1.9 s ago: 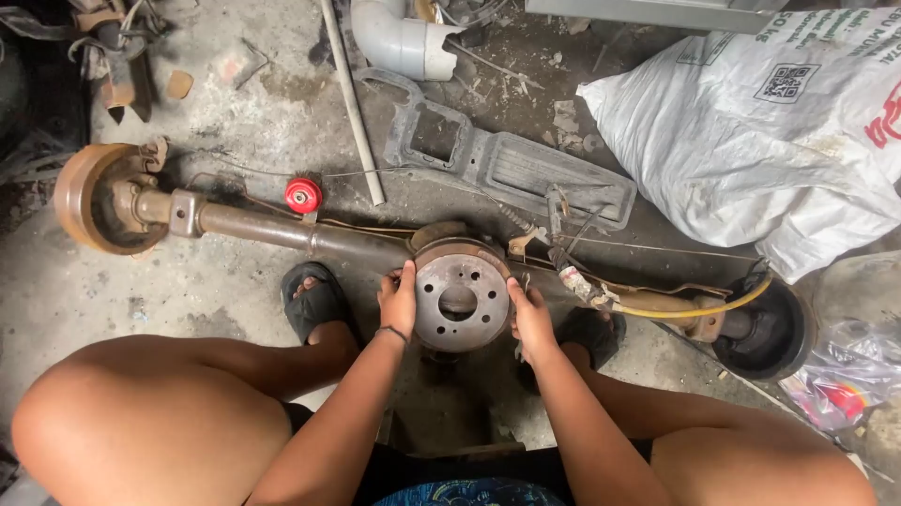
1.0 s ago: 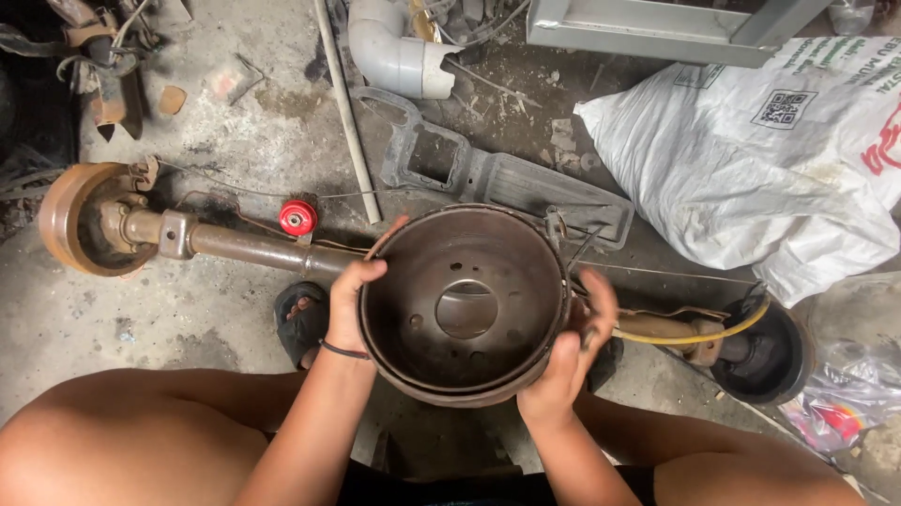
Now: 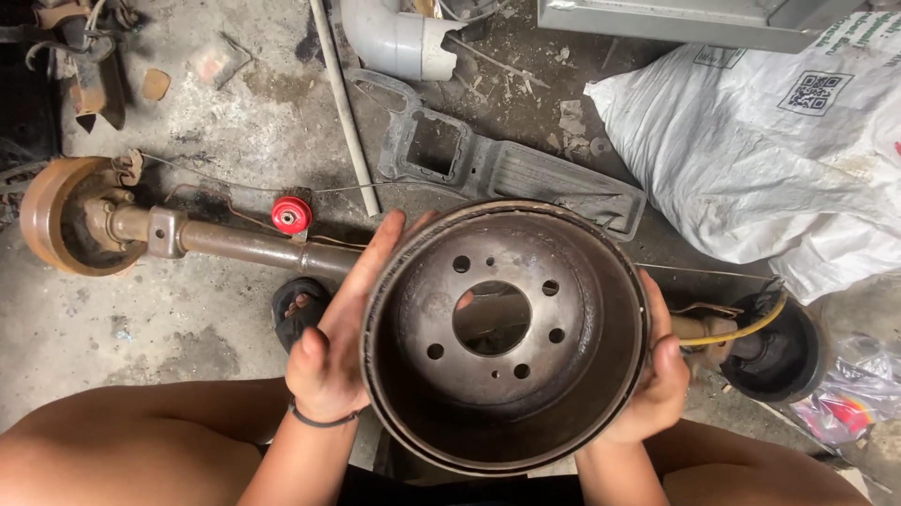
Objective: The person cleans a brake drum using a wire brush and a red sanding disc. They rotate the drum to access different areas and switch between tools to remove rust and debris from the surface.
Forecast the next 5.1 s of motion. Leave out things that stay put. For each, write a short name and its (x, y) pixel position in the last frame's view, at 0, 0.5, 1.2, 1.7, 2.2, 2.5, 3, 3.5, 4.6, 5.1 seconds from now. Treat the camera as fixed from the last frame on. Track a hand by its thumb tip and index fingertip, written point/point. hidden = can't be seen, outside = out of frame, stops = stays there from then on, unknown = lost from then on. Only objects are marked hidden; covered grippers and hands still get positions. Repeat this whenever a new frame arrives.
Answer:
rusty metal brake drum: (504, 337) (495, 321) (462, 294) stops
air blow gun with yellow hose: (573, 236) (573, 236) (573, 236) (573, 236) (573, 236) (572, 231) (572, 224) (571, 219) (507, 350) (543, 320)
small metal wrench: hidden hidden hidden hidden (529, 268) (551, 249) (519, 178) (536, 200) stops
left hand: (311, 338)/(400, 220) (412, 314)/(405, 220) (413, 285)/(411, 244) (411, 286)/(409, 247) (418, 256)/(408, 242) (419, 256)/(409, 244) (420, 257)/(411, 246) (420, 258)/(410, 246) (351, 262)/(408, 246) (387, 245)/(409, 239)
right hand: (673, 344)/(629, 270) (624, 294)/(599, 245) (523, 270)/(521, 256) (520, 271)/(519, 257) (515, 269)/(538, 257) (546, 244)/(542, 234) (529, 190)/(524, 173) (554, 234)/(589, 225) (514, 359)/(516, 381) (535, 318)/(551, 362)

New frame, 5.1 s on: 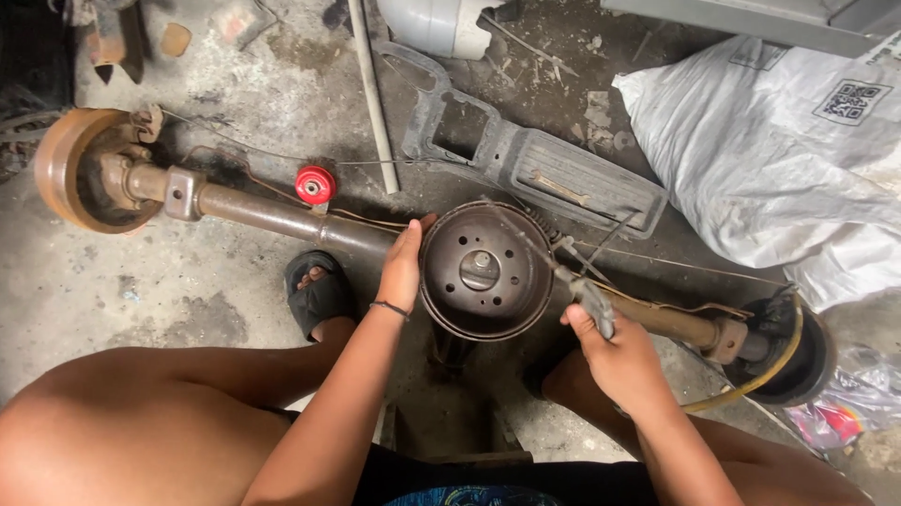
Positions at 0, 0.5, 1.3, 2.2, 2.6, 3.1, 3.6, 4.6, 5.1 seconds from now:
red wire cup brush: (314, 184) (314, 184) (314, 184) (314, 184) (314, 184) (314, 184) (314, 184) (319, 183) (365, 192)
air blow gun with yellow hose: (590, 301) (681, 333) (659, 400) (736, 307) (666, 258) (619, 259) stops
left hand: (415, 220)/(436, 215) (456, 232)/(449, 203) (425, 237)/(426, 216) (451, 246)/(421, 213) (451, 245)/(426, 212) (452, 244)/(429, 212) (427, 236)/(425, 213) (344, 203)/(302, 177) (377, 215)/(347, 185)
right hand: (566, 302)/(578, 347) (657, 337)/(644, 357) (641, 413)/(651, 432) (709, 310)/(719, 340) (648, 276)/(662, 261) (591, 291)/(622, 263) (553, 256)/(545, 247) (559, 258)/(553, 250) (588, 251)/(605, 228)

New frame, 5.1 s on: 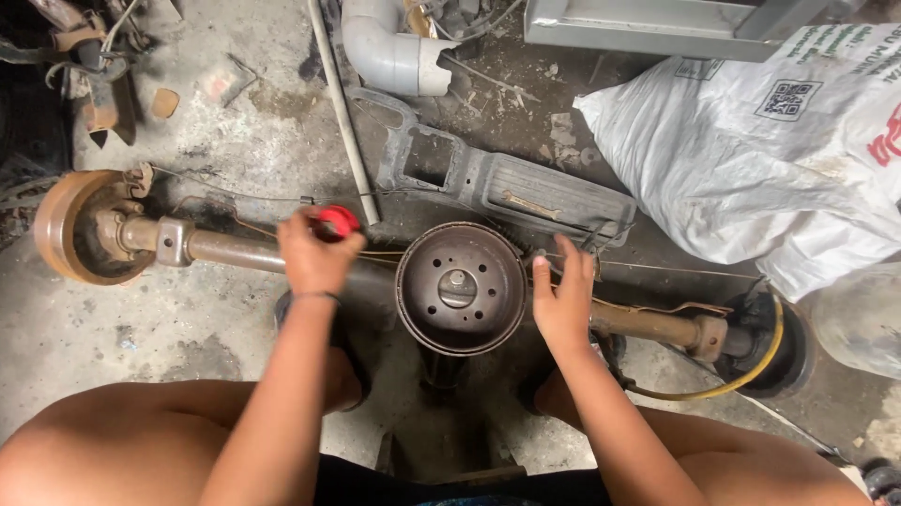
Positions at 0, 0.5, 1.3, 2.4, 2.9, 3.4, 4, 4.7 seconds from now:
red wire cup brush: (335, 222) (492, 331) (536, 293) (492, 358) (530, 325) (509, 355) (495, 360) (527, 333)
left hand: (350, 243)/(319, 217) (491, 357)/(527, 332) (401, 290)/(395, 253) (419, 248)/(434, 218) (402, 289)/(389, 260) stops
right hand: (545, 258)/(560, 236) (487, 369)/(503, 308) (518, 309)/(546, 280) (481, 374)/(488, 338) (513, 342)/(528, 304) (497, 380)/(506, 335) (484, 382)/(493, 339) (511, 351)/(527, 312)

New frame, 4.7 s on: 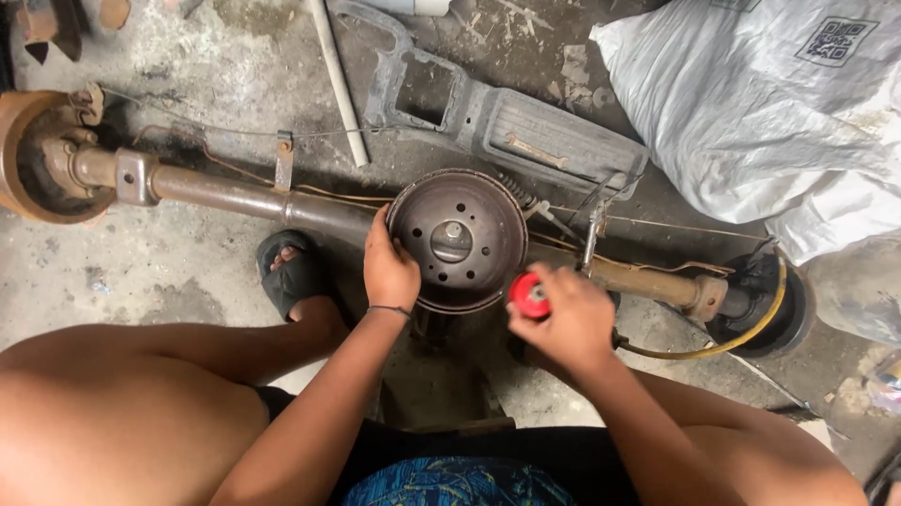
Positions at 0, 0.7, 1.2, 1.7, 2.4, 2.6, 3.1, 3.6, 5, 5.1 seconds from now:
rusty metal brake drum: (456, 240) (456, 241) (455, 242) (454, 241) (457, 243) (452, 243) (457, 234) (448, 233) (460, 258) (459, 264)
red wire cup brush: (531, 295) (486, 322) (459, 336) (480, 329) (511, 300) (477, 331) (515, 289) (466, 327) (466, 338) (471, 322)
left hand: (391, 240)/(385, 206) (391, 233)/(391, 194) (392, 228)/(393, 190) (415, 261)/(382, 228) (418, 261)/(388, 222) (401, 262)/(379, 228) (410, 247)/(395, 201) (408, 254)/(380, 214) (421, 249)/(388, 201) (409, 251)/(395, 219)
right hand: (511, 312)/(531, 272) (473, 335)/(488, 299) (445, 356)/(466, 314) (465, 344)/(482, 307) (488, 317)/(513, 278) (458, 346)/(479, 308) (497, 298)/(521, 265) (450, 342)/(470, 303) (450, 355)/(468, 317) (455, 341)/(475, 300)

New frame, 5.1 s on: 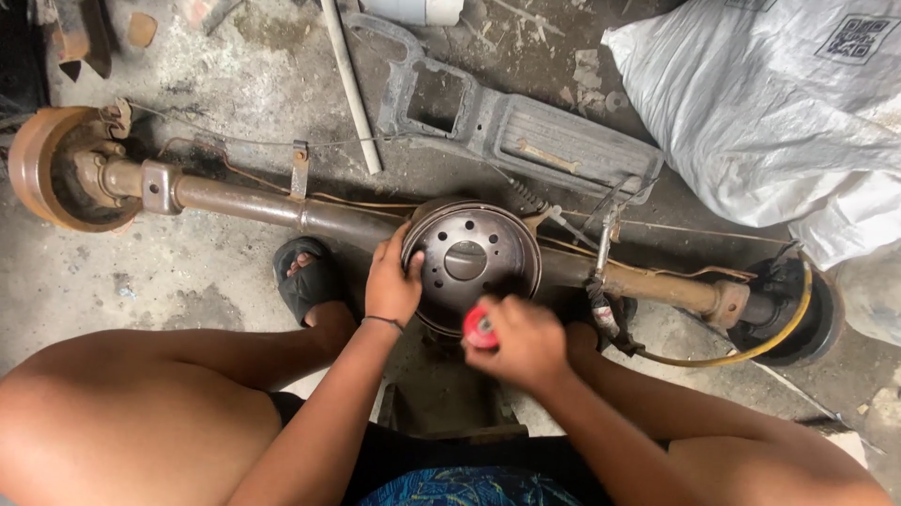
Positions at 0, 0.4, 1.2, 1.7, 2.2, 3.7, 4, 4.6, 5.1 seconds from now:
rusty metal brake drum: (470, 268) (473, 273) (466, 264) (465, 243) stops
red wire cup brush: (481, 326) (531, 285) (514, 288) (520, 264) (513, 313) (494, 317) (488, 325) (482, 324) (523, 284)
left hand: (420, 255)/(407, 223) (432, 242)/(431, 212) (434, 223)/(439, 195) (438, 201)/(434, 182) (421, 275)/(388, 238) (420, 243)/(396, 193) (423, 274)/(392, 227) (411, 247)/(408, 196) (420, 236)/(404, 188)
right hand: (466, 345)/(486, 304) (513, 303)/(530, 262) (506, 301)/(516, 269) (514, 272)/(523, 242) (497, 336)/(512, 291) (478, 332)/(497, 291) (476, 341)/(488, 299) (468, 340)/(484, 301) (505, 298)/(528, 259)

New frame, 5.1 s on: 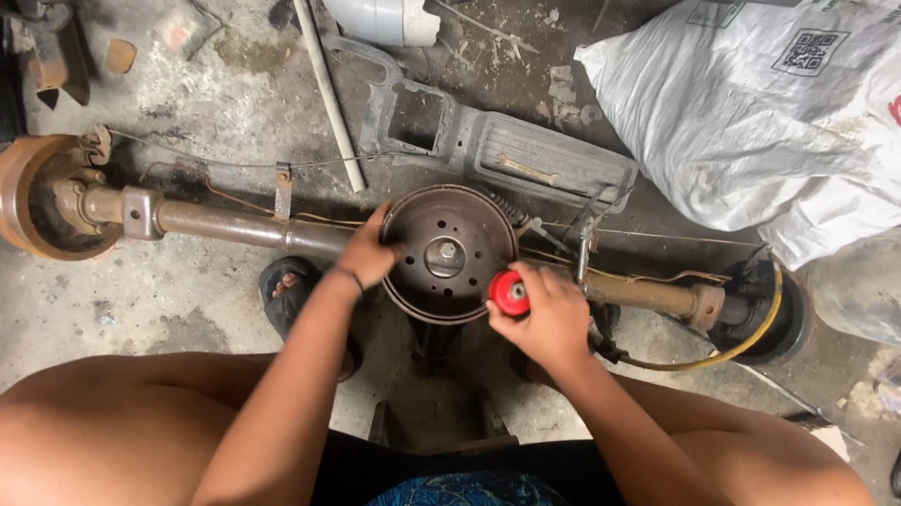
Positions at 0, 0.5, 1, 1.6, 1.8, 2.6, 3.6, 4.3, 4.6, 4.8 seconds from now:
red wire cup brush: (510, 292) (471, 323) (497, 304) (540, 272) (513, 297) (537, 254) (423, 286) (450, 297) (469, 290) (473, 251)
left hand: (407, 248)/(391, 202) (412, 285)/(384, 235) (407, 281)/(395, 223) (399, 273)/(393, 216) (399, 273)/(393, 216) (402, 278)/(395, 217) (361, 233)/(396, 214) (394, 231)/(399, 213) (392, 230)/(398, 215) (393, 242)/(382, 231)
right hand: (493, 307)/(514, 268) (459, 338)/(473, 299) (479, 315)/(503, 282) (520, 286)/(550, 252) (489, 311)/(520, 274) (517, 271)/(543, 234) (411, 289)/(430, 273) (419, 309)/(450, 288) (453, 300)/(474, 280) (466, 273)/(484, 236)

